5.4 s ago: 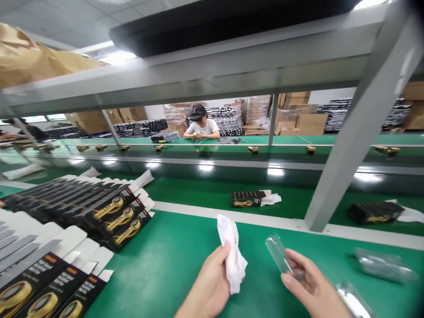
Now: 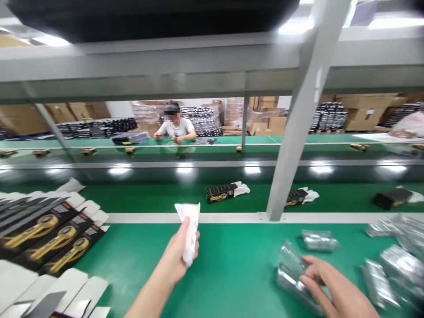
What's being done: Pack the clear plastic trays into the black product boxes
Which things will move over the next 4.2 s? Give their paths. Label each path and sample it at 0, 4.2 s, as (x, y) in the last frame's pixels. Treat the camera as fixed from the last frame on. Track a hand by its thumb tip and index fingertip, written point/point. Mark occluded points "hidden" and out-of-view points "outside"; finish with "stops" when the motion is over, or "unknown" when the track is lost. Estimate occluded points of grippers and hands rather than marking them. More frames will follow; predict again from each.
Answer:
handheld fan in white sleeve: (189, 230) (205, 260)
left hand: (191, 218)/(198, 223) (212, 270)/(210, 254)

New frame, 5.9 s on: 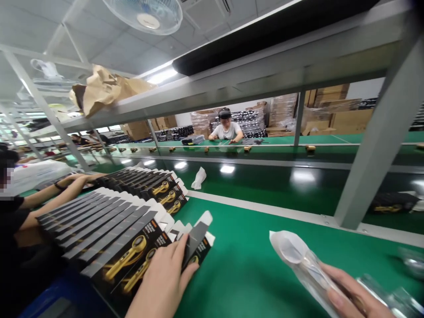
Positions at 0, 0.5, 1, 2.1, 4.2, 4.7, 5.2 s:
black product box: (193, 249) (269, 284) hidden (276, 179) (317, 180) stops
clear plastic tray: (374, 292) (374, 292) (374, 292) (374, 292) hidden (287, 257) (301, 260)
handheld fan in white sleeve: hidden (335, 305) outside hidden hidden hidden hidden
handheld fan in white sleeve: (199, 178) (199, 178) (199, 178) (199, 178) (252, 200) (282, 225) (279, 226)
left hand: (195, 262)/(189, 236) (257, 299)/(261, 263) unknown

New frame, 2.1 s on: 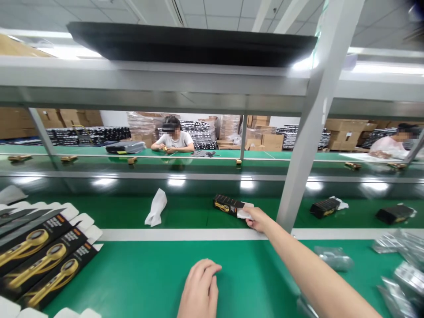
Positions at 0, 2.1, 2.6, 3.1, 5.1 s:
black product box: (230, 206) (272, 213) stops
clear plastic tray: (306, 307) hidden (246, 309) (260, 305) hidden
handheld fan in white sleeve: (156, 208) (204, 245) (244, 298) (240, 293) hidden
left hand: (215, 277)/(220, 270) (203, 223)/(209, 231) (252, 306)/(241, 275) (243, 308)/(226, 267) outside

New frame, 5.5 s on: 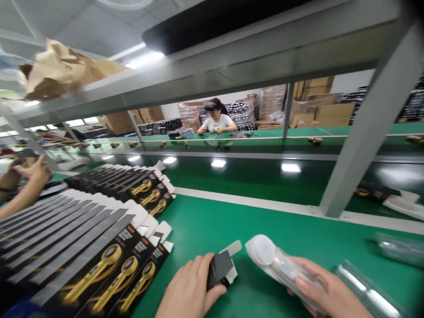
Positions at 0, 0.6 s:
black product box: (217, 270) (252, 277)
left hand: (220, 286)/(212, 258) outside/(251, 261)

